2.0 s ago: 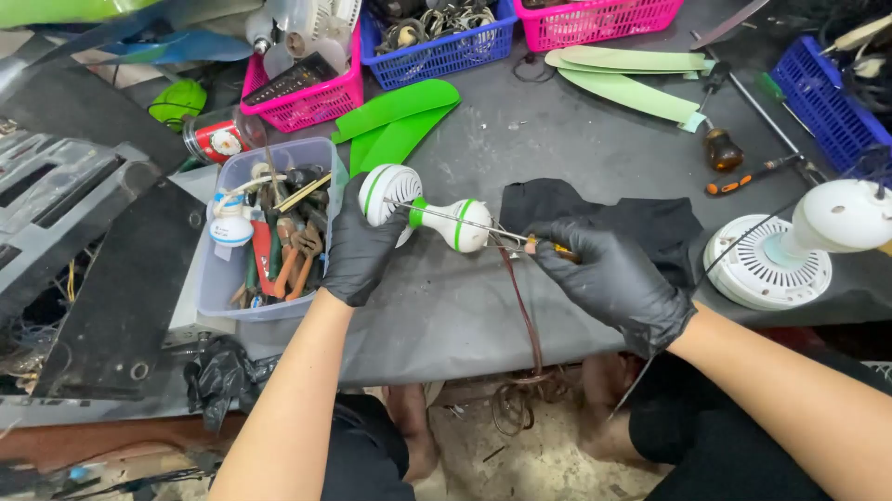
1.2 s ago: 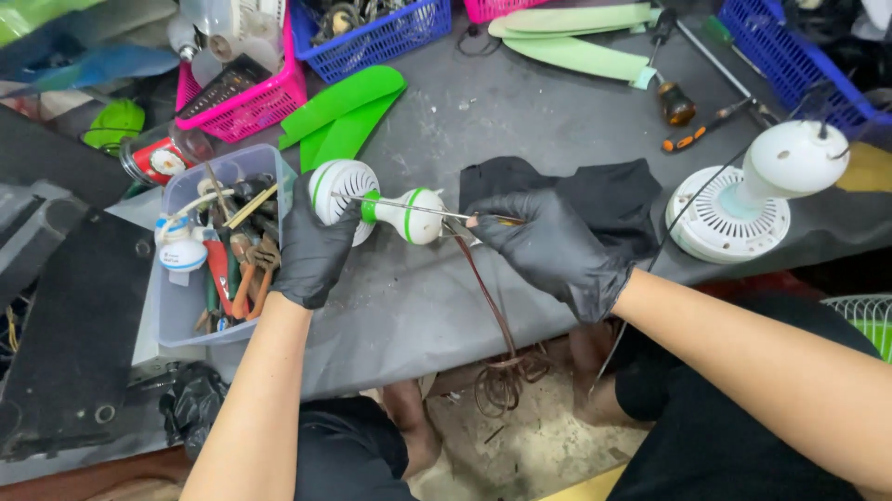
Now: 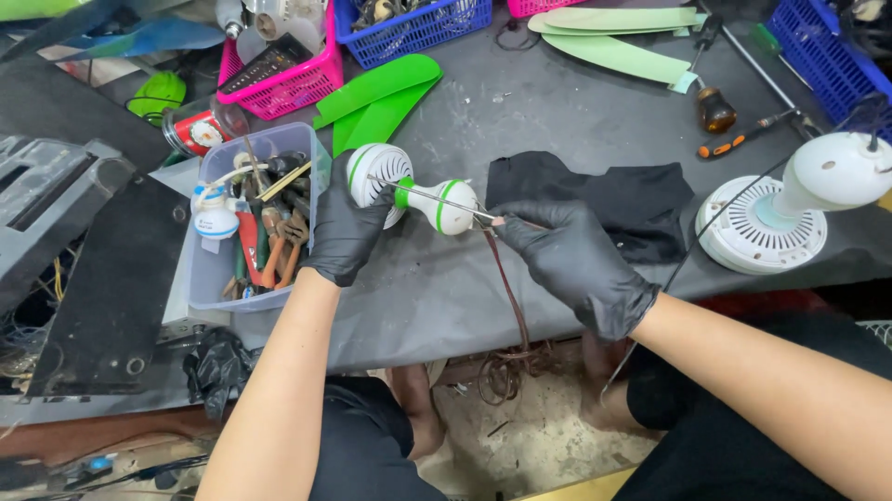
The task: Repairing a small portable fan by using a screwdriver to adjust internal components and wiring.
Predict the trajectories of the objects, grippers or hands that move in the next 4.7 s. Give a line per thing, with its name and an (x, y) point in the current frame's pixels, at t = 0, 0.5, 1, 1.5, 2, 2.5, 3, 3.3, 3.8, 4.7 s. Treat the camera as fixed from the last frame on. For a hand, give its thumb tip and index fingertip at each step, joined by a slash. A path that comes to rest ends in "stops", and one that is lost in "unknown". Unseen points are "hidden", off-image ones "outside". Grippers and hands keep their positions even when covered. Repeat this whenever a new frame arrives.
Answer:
long screwdriver with amber handle: (482, 214) (479, 207) (476, 222) (487, 197) (469, 219) (491, 201) (476, 210) (465, 218) (487, 213) (500, 203)
left hand: (394, 184)/(359, 154) (395, 173)/(360, 139) (393, 179)/(361, 146) (391, 165)/(354, 140) (395, 169)/(364, 138) (392, 163)/(356, 139) (404, 169)/(369, 137) (401, 168)/(366, 136) (397, 175)/(358, 144) (393, 180)/(364, 153)
right hand: (487, 215)/(482, 205) (518, 213)/(494, 193) (489, 238)/(481, 217) (494, 215)/(494, 193) (495, 240)/(477, 223) (499, 207)/(494, 196) (502, 219)/(474, 199) (494, 232)/(459, 206) (506, 222)/(490, 226) (516, 206)/(521, 223)

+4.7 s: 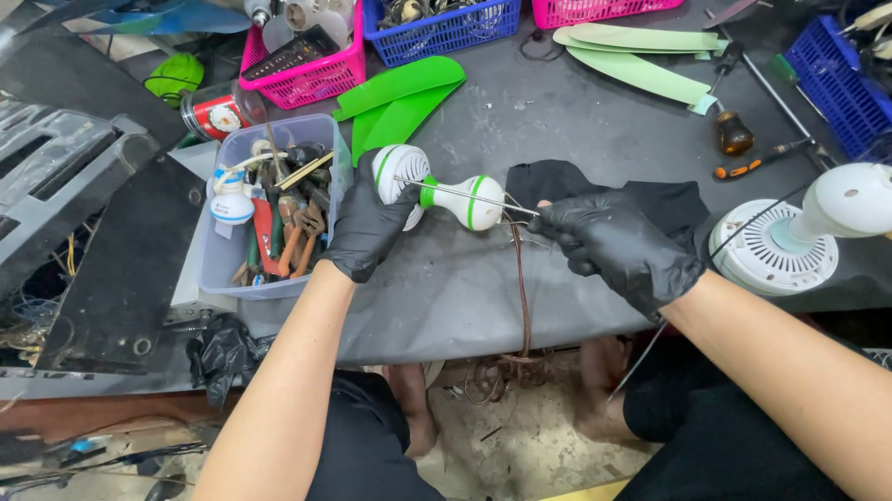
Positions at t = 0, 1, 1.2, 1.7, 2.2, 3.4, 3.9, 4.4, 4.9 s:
white and green fan body: (431, 192) (429, 195) (430, 196) (429, 194) (430, 203) (488, 224) (484, 221) (486, 223) (489, 231)
long screwdriver with amber handle: (521, 209) (521, 208) (520, 200) (514, 218) (544, 183) (547, 173) stops
left hand: (415, 179)/(386, 150) (416, 184)/(382, 163) (417, 187)/(379, 155) (412, 192)/(381, 164) (416, 195)/(386, 156) (430, 164)/(445, 148) (451, 160)/(474, 159) (448, 165)/(474, 164) (444, 166)/(482, 187)
right hand: (538, 213)/(543, 230) (551, 211)/(551, 223) (564, 213)/(559, 204) (539, 229)/(536, 222) (578, 180)/(590, 191) (489, 254)/(500, 233) (485, 260)/(496, 238) (490, 250)/(500, 236) (496, 249)/(503, 248)

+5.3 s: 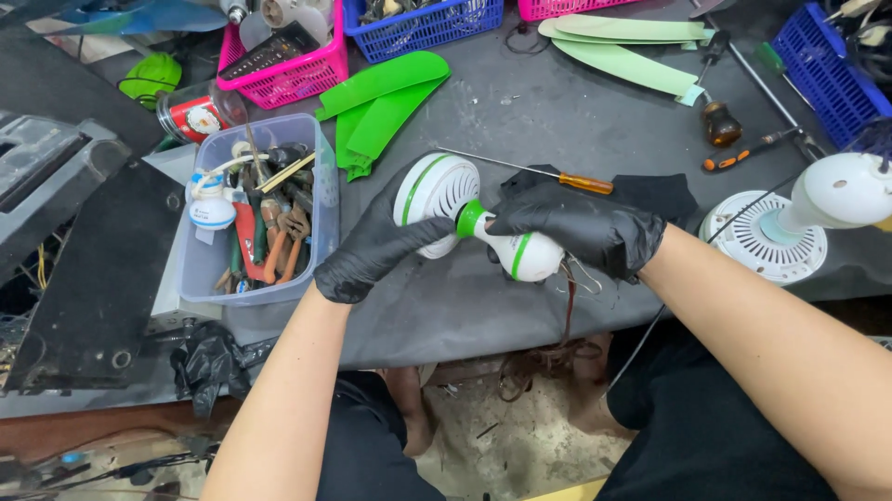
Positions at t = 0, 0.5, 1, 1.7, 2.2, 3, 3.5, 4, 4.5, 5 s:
white and green fan body: (471, 218) (441, 190) (440, 191) (484, 208) (438, 199) (446, 205) (447, 202) (459, 211) (456, 208) (461, 222)
left hand: (461, 227)/(436, 153) (418, 185)/(400, 141) (418, 179)/(400, 141) (464, 208)/(447, 175) (431, 181)/(408, 157) (441, 189)/(423, 162) (437, 186)/(420, 149) (454, 197)/(440, 156) (453, 194)/(440, 158) (447, 211)/(427, 182)
right hand: (474, 239)/(480, 239) (513, 155)/(497, 174) (537, 154)/(531, 151) (484, 174)/(481, 152) (494, 118)/(493, 106) (521, 95)/(518, 89) (478, 131)/(475, 124) (442, 158)/(441, 149) (438, 166)/(434, 155) (450, 136)/(451, 135)

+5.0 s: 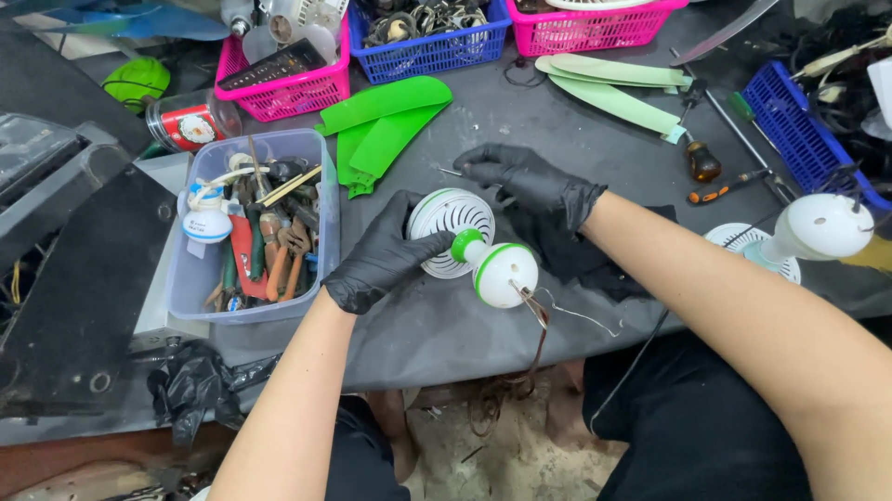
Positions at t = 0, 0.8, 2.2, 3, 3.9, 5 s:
white and green fan body: (470, 248) (444, 224) (438, 225) (445, 224) (456, 218) (453, 217)
long screwdriver with amber handle: (454, 173) (533, 193) (562, 168) (559, 174) (565, 185) (565, 195)
left hand: (458, 237)/(436, 207) (433, 214)/(415, 168) (416, 217)/(395, 168) (427, 218)/(396, 168) (444, 215)/(396, 181) (438, 206)/(404, 184)
right hand: (459, 164)/(458, 162) (563, 210)/(565, 201) (606, 149)/(608, 156) (601, 161)/(608, 146) (616, 179)/(616, 181) (606, 184)/(602, 189)

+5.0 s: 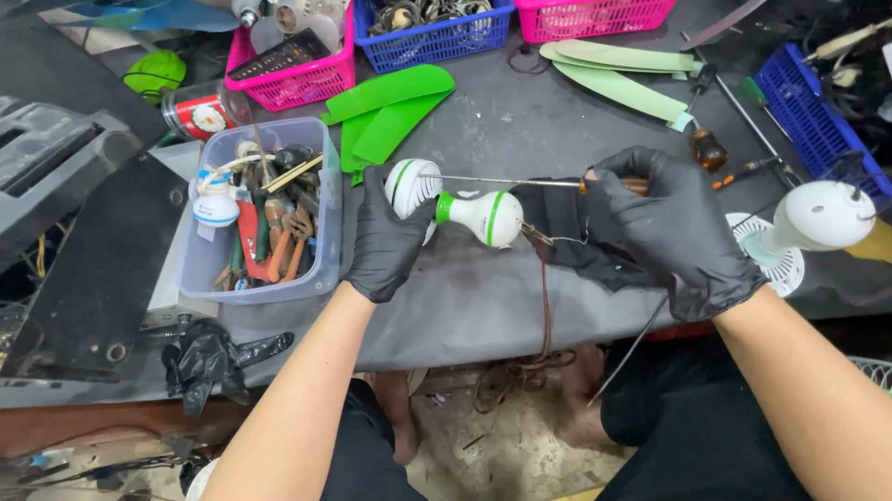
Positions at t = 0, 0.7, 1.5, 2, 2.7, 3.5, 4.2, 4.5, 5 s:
white and green fan body: (447, 206) (427, 203) (420, 204) (428, 203) (420, 204) (418, 210) (425, 206) stops
long screwdriver with amber handle: (552, 184) (512, 206) (519, 194) (531, 179) (515, 198) (519, 203) (519, 201) (517, 198) (518, 191)
left hand: (433, 195)/(401, 173) (417, 197)/(386, 148) (416, 184)/(385, 152) (419, 190)/(387, 156) (414, 179)/(386, 154) (413, 185)/(382, 153) (413, 185)/(380, 153) (410, 189)/(387, 157) (414, 181)/(388, 157)
right hand: (594, 174)/(591, 179) (545, 217)/(555, 213) (561, 206)/(554, 184) (559, 172)/(567, 189) (537, 218)/(530, 193) (546, 231)/(542, 202) (549, 218)/(551, 209) (563, 223)/(544, 192) (554, 189)/(549, 194)

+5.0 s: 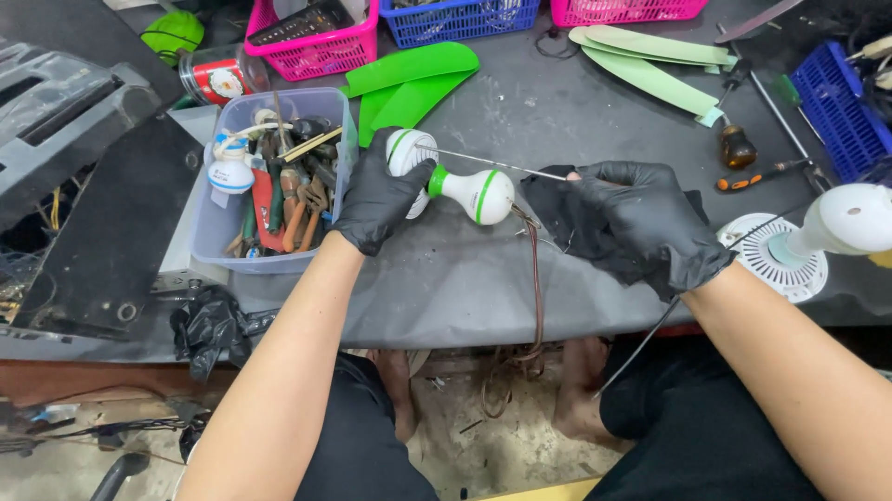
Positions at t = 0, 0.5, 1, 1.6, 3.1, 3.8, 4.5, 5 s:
white and green fan body: (440, 181) (438, 182) (444, 184) (437, 185) (462, 210) (452, 204) stops
long screwdriver with amber handle: (539, 174) (544, 168) (543, 188) (535, 185) (554, 232) (553, 223) (552, 209) (562, 198)
left hand: (432, 157)/(406, 130) (433, 156)/(408, 125) (438, 158)/(409, 122) (432, 158)/(408, 123) (458, 210)/(445, 158) (434, 189)/(443, 157) (433, 191)/(432, 159) (439, 190)/(436, 159)
right hand: (576, 175)/(571, 179) (588, 171)/(579, 162) (578, 186)/(577, 207) (563, 203)/(554, 176) (582, 231)/(586, 264) (583, 241)/(587, 218) (591, 214)/(596, 219) (599, 196)/(609, 218)

